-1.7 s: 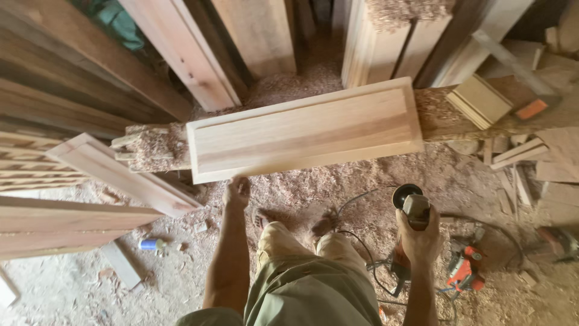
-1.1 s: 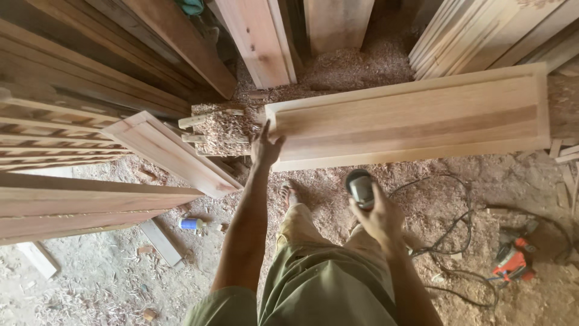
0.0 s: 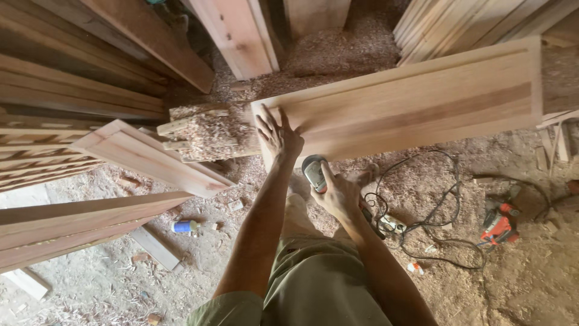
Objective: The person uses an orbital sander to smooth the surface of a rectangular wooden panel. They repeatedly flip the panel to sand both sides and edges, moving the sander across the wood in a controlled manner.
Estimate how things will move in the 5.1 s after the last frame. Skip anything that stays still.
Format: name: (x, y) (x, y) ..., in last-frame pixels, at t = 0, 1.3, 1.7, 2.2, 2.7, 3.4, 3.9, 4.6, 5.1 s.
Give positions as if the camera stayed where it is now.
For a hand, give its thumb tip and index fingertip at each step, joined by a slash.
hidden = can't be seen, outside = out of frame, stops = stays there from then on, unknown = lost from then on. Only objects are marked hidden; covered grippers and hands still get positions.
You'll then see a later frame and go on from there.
rectangular wooden panel with bevelled edges: (398, 109) (418, 112) (424, 111) (421, 113) (415, 116) (418, 113) (414, 111) (425, 110) (431, 113)
corded handheld disc sander: (318, 176) (551, 157) (494, 155) (528, 155) (479, 159) (397, 170) (336, 177) (306, 181) (307, 192)
left hand: (301, 128)/(277, 106) (363, 125)/(335, 98) (366, 126)/(335, 99) (367, 126)/(332, 100) (308, 134)/(291, 112) (311, 136)/(292, 115) (305, 143)/(296, 114) (312, 141)/(307, 112) (313, 141)/(309, 111)
right hand: (312, 189)/(325, 160) (535, 165)/(563, 152) (483, 168)/(510, 145) (518, 164)/(545, 147) (470, 172)/(493, 147) (390, 185)/(407, 157) (332, 191)/(346, 162) (302, 196)/(312, 166) (304, 205)/(313, 178)

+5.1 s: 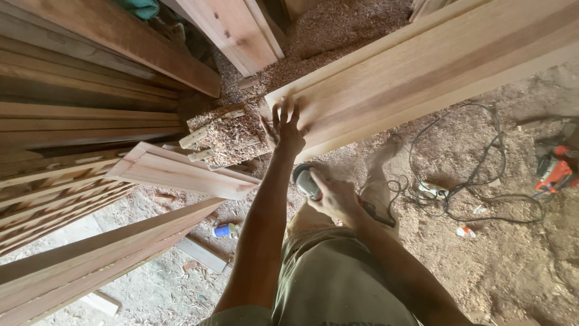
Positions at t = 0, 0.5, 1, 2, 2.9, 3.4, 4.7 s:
rectangular wooden panel with bevelled edges: (425, 74) (414, 69) (403, 82) (403, 96) (368, 50) (372, 78) (403, 86)
corded handheld disc sander: (308, 184) (399, 170) (468, 170) (546, 168) (526, 186) (514, 189) (315, 183)
left hand: (308, 130)/(297, 100) (263, 132)/(270, 139) (284, 153)/(289, 157) (349, 128)/(381, 103) (326, 24)/(316, 17) (339, 73)/(322, 44) (299, 138)/(266, 120)
right hand: (308, 197)/(312, 169) (388, 180)/(410, 160) (450, 178)/(480, 158) (526, 174)/(559, 160) (507, 191)/(537, 186) (499, 193)/(528, 186) (316, 198)/(319, 167)

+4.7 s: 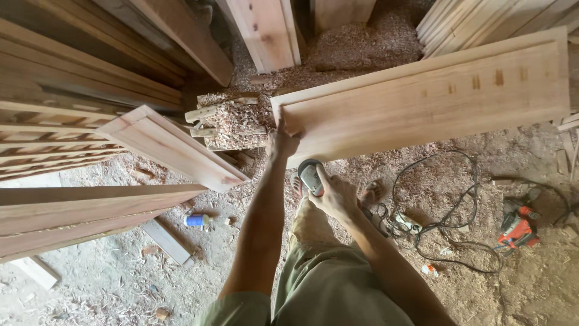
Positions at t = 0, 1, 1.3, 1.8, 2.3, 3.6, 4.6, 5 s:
rectangular wooden panel with bevelled edges: (418, 102) (400, 105) (381, 116) (375, 122) (373, 119) (389, 114) (421, 97) (425, 97)
corded handheld disc sander: (312, 178) (420, 158) (494, 153) (570, 155) (547, 147) (437, 159) (328, 169) (307, 173)
left hand: (304, 132)/(276, 107) (288, 135)/(270, 113) (284, 137)/(264, 117) (285, 138)/(263, 119) (285, 139)/(265, 119) (284, 133)/(263, 118) (306, 129)/(281, 112) (308, 131)/(283, 113)
right hand: (310, 193)/(320, 164) (415, 173)/(432, 145) (484, 167)/(507, 141) (554, 165)/outside (535, 159)/(565, 139) (430, 175)/(451, 146) (328, 184)/(336, 154) (304, 190)/(309, 160)

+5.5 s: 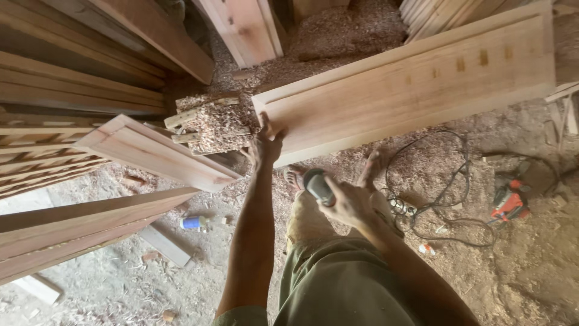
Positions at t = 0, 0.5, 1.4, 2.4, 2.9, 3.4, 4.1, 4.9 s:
rectangular wooden panel with bevelled edges: (403, 91) (361, 76) (339, 52) (338, 70) (334, 71) (340, 72) (337, 72) (336, 67)
corded handheld disc sander: (319, 187) (442, 178) (466, 184) (351, 191) (390, 180) (348, 190) (371, 185) (394, 180)
left hand: (286, 127)/(260, 111) (305, 179)/(273, 182) (332, 158)/(305, 159) (339, 150)/(313, 123) (338, 149)/(315, 122) stops
right hand: (320, 200)/(325, 176) (433, 191)/(455, 168) (457, 196)/(476, 174) (351, 205)/(360, 176) (386, 192)/(400, 166) (348, 206)/(355, 177) (370, 199)/(380, 172) (391, 195)/(407, 172)

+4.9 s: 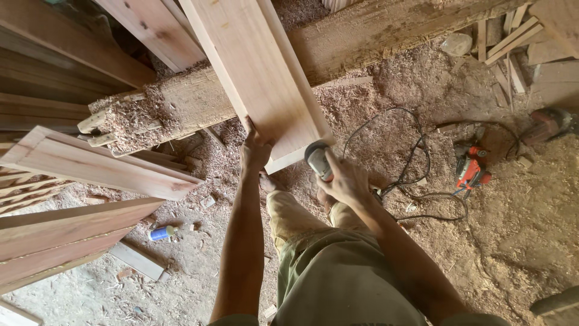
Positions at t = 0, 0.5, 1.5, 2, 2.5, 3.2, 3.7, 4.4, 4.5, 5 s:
rectangular wooden panel with bevelled edges: (249, 62) (248, 63) (251, 68) (280, 96) (304, 65) (287, 73) (284, 81) (299, 65) (296, 63) (291, 62)
corded handheld disc sander: (320, 161) (332, 160) (366, 161) (471, 162) (479, 161) (460, 155) (408, 145) (227, 161) (219, 162) (225, 153)
left hand: (272, 140)/(246, 118) (275, 139)/(246, 120) (280, 153)/(266, 147) (289, 136)/(297, 136) (313, 98)/(318, 97) (268, 118)/(272, 116) (230, 142)/(235, 142) (203, 127)/(180, 107) (204, 127)/(180, 107) (198, 124)/(174, 108)
right hand: (321, 177)/(329, 151) (329, 174)/(341, 147) (362, 172)/(377, 152) (455, 167)/(489, 156) (462, 167)/(491, 158) (445, 160)/(479, 146) (393, 155)/(420, 137) (228, 174)/(229, 145) (221, 173)/(222, 144) (228, 166)/(226, 139)

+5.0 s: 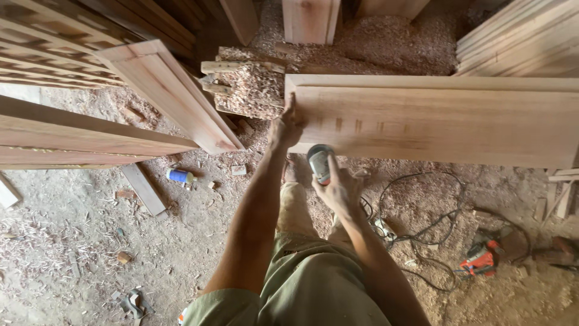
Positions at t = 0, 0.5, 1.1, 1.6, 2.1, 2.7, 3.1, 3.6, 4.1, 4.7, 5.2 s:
rectangular wooden panel with bevelled edges: (439, 120) (429, 124) (438, 124) (436, 121) (438, 122) (398, 125) (395, 127) (398, 122) (403, 125) (387, 127) (387, 128)
corded handheld disc sander: (321, 165) (417, 177) (327, 170) (294, 166) (341, 169) (503, 193) (570, 205) (466, 196) (501, 191) (551, 208) (575, 206)
left hand: (305, 119)/(292, 92) (299, 122)/(288, 94) (308, 122)/(297, 95) (311, 125)/(299, 106) (302, 120)/(296, 94) (287, 124)/(279, 96) (298, 123)/(282, 95) (292, 124)/(280, 93) (301, 122)/(286, 92) stops
right hand: (316, 178)/(331, 153) (405, 184)/(430, 171) (321, 182)/(338, 157) (286, 179)/(300, 151) (337, 182)/(354, 157) (491, 205)/(524, 186) (553, 214)/outside (456, 209)/(480, 188) (491, 201)/(515, 184) (539, 216)/(569, 203) (558, 214)/outside

